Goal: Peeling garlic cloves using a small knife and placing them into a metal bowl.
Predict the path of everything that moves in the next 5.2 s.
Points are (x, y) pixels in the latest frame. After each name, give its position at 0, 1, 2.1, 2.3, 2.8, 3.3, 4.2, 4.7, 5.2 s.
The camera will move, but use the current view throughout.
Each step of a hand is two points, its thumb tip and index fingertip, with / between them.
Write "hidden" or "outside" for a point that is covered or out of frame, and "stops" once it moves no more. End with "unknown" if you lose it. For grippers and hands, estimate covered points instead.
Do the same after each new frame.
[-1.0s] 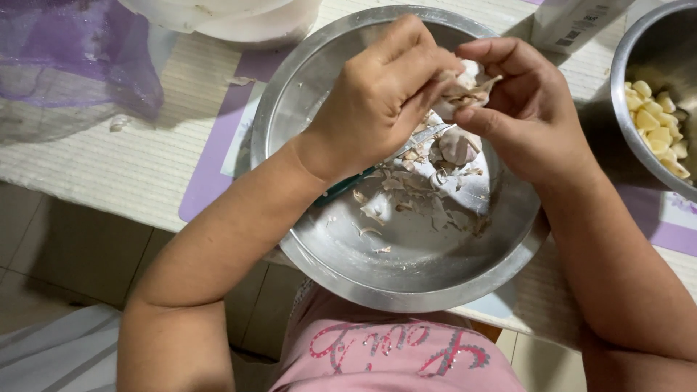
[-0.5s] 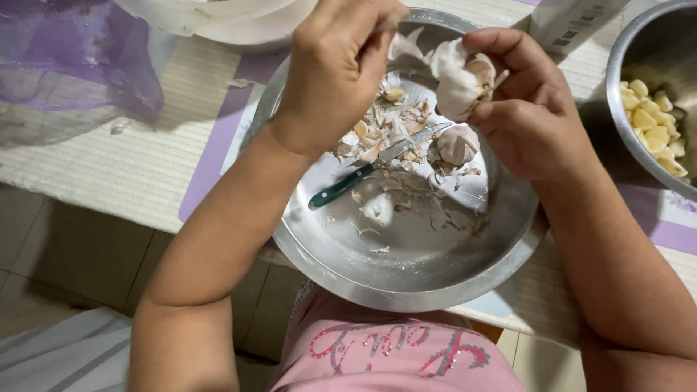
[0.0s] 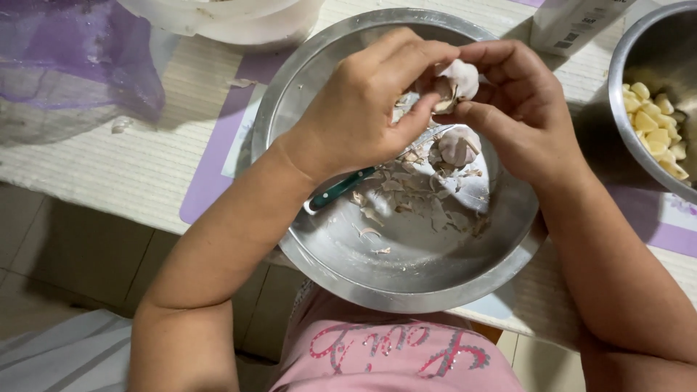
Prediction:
partly peeled garlic bulb: (454, 85) (445, 100) (445, 100) (452, 90) (469, 98) (462, 118) (480, 99) (479, 105) (464, 106)
left hand: (432, 90)/(456, 53) (416, 111)/(434, 82) (414, 111)/(431, 84) (434, 94)/(446, 77) (447, 103)/(465, 75) (432, 118)/(461, 91) (437, 93)/(444, 89) (462, 105)/(484, 57) (443, 97)/(440, 108)
right hand: (455, 105)/(461, 58) (441, 122)/(446, 80) (448, 120)/(446, 80) (444, 116)/(456, 71) (487, 79)/(463, 63) (469, 81)/(453, 101) (490, 63)/(463, 72) (499, 58)/(468, 86) (472, 80)/(445, 78)

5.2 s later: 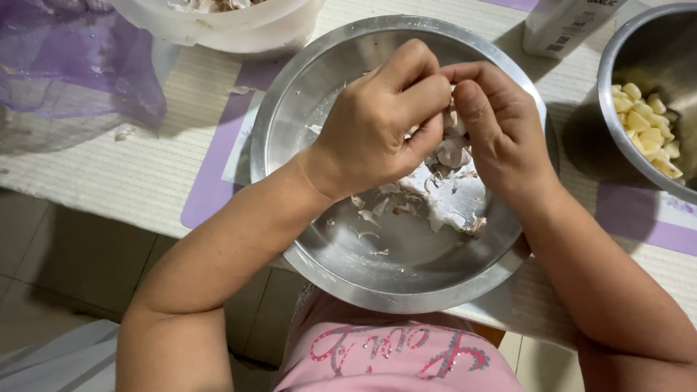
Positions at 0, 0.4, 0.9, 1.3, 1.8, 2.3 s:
partly peeled garlic bulb: (454, 109) (457, 107) (440, 98) (457, 107) (451, 121) (459, 112)
left hand: (433, 101)/(431, 112) (445, 95)/(448, 106) (390, 41)/(399, 40) (449, 96)/(450, 87) (435, 141)/(443, 119) (429, 78)/(428, 69)
right hand: (461, 84)/(437, 83) (476, 88)/(449, 71) (462, 94)/(449, 73) (468, 73)/(446, 71) (460, 92)/(450, 112) (465, 73)/(443, 82)

